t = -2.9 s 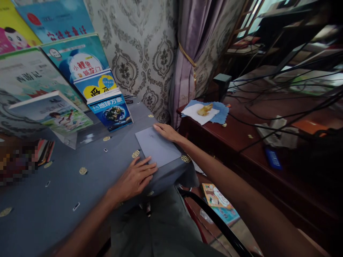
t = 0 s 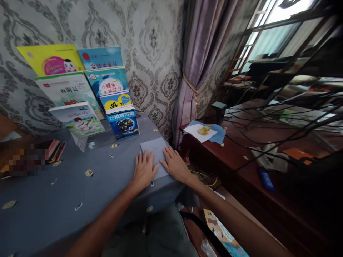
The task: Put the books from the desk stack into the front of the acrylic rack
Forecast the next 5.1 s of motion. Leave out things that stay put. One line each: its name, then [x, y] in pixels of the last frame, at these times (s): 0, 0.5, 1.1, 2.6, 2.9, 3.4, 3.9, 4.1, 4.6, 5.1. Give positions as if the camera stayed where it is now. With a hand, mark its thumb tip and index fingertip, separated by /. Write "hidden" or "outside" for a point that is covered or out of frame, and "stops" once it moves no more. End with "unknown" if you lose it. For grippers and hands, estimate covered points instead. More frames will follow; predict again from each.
plain grey book: [157, 157] [146, 159] [145, 153] [138, 158] stops
left hand: [157, 164]/[153, 153] [140, 153]/[138, 148] [136, 145]/[136, 144] [132, 150]/[131, 149] [133, 151]/[136, 146] [146, 149]/[153, 145] [147, 150]/[156, 146] [147, 153]/[155, 151] [135, 175]/[149, 177] [131, 182]/[149, 179]
right hand: [160, 160]/[161, 150] [149, 164]/[153, 152] [154, 147]/[153, 149] [150, 140]/[154, 144] [154, 143]/[154, 145] [157, 140]/[154, 143] [157, 138]/[154, 139] stops

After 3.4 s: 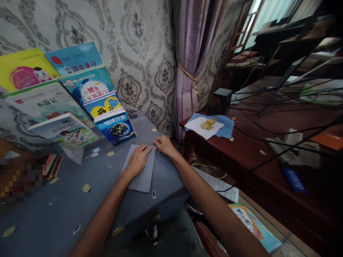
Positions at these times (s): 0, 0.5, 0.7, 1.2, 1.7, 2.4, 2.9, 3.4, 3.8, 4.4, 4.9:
plain grey book: [140, 167] [138, 167] [139, 166] [138, 166] [137, 166] [138, 167] [141, 171] [140, 171] [126, 167] [88, 163] [83, 160]
left hand: [144, 155]/[152, 148] [145, 156]/[155, 149] [146, 159]/[154, 155] [134, 188]/[149, 188] [130, 196]/[149, 190] [126, 202]/[148, 189] [128, 165]/[130, 158] unknown
right hand: [155, 142]/[153, 146] [154, 140]/[152, 141] [155, 140]/[152, 142] [155, 140]/[152, 142] [153, 142]/[151, 142] [129, 162]/[125, 156] [135, 154]/[131, 148] [137, 148]/[136, 142] [135, 147]/[139, 137] [99, 159]/[101, 162] [95, 155]/[95, 157]

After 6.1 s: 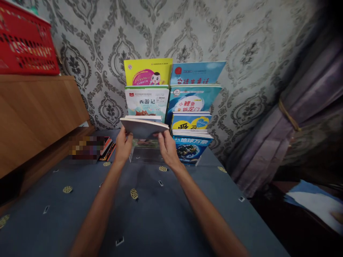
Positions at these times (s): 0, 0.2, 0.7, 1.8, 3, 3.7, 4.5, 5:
left hand: [131, 132]/[133, 126] [129, 132]/[130, 127] [131, 136]/[133, 135] [131, 138]/[132, 130] [130, 139]/[133, 133] [129, 138]/[132, 132] [125, 138]/[130, 132] [129, 138]/[131, 128]
right hand: [159, 134]/[153, 130] [157, 135]/[152, 129] [157, 137]/[156, 128] [155, 141]/[155, 129] [152, 144]/[157, 132] [151, 147]/[158, 133] [141, 181]/[137, 170] [140, 179]/[138, 170]

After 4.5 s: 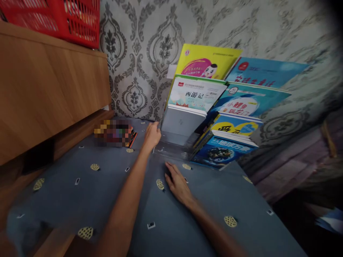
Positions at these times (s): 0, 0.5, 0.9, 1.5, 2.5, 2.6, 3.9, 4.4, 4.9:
black book with red spine and colorful pictures: [116, 132] [116, 132] [116, 132] [116, 132] [114, 154] [123, 165] [141, 184] [156, 193] [180, 203]
left hand: [156, 129]/[160, 123] [161, 130]/[163, 120] [162, 128]/[164, 116] [146, 130]/[144, 123] [139, 172]/[132, 170] [146, 171]/[135, 172] [141, 171]/[137, 162] [158, 184]/[153, 170] [182, 193]/[173, 177]
right hand: [166, 174]/[162, 162] [166, 172]/[163, 163] [166, 172]/[163, 163] [166, 172]/[162, 163] [168, 183]/[162, 175] [168, 183]/[162, 175] [201, 183]/[195, 175] [243, 187]/[240, 182] [263, 187]/[266, 187]

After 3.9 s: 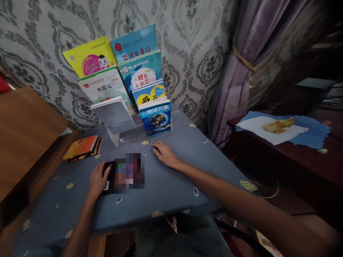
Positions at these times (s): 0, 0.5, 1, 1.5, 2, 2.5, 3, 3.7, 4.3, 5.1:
black book with red spine and colorful pictures: [122, 176] [135, 174] [155, 170] [176, 166] [192, 160] [191, 158] [193, 158] [192, 159] [188, 164] [188, 163]
left hand: [107, 167]/[106, 162] [123, 169]/[120, 160] [141, 165]/[136, 157] [161, 160]/[158, 152] [176, 155]/[172, 147] [179, 154]/[174, 146] [179, 154]/[174, 146] [185, 174]/[188, 160] [167, 156]/[173, 151] [171, 158]/[172, 155]
right hand: [154, 149]/[149, 146] [184, 135]/[181, 132] [195, 127]/[195, 126] [210, 124]/[207, 123] [225, 124]/[223, 121] [195, 130]/[190, 128] [184, 147]/[182, 139] [199, 145]/[193, 142] [206, 174]/[206, 167] [166, 149]/[164, 145]

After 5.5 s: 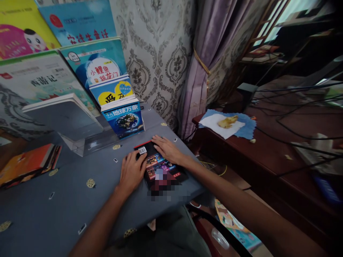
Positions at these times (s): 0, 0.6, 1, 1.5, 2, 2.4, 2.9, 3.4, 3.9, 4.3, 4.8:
left hand: [145, 160]/[147, 153] [144, 161]/[146, 154] [136, 156]/[141, 148] [133, 156]/[139, 149] [132, 158]/[138, 147] [131, 157]/[137, 147] [130, 155]/[133, 145] [130, 155]/[133, 145] [147, 151]/[149, 143] [159, 159]/[169, 151] [170, 177]/[188, 173]
right hand: [155, 146]/[149, 141] [161, 158]/[158, 150] [158, 169]/[153, 161] [143, 189]/[138, 176] [151, 198]/[144, 190] [151, 196]/[144, 187] [137, 157]/[131, 148] [158, 140]/[151, 136] [160, 132]/[155, 130] stops

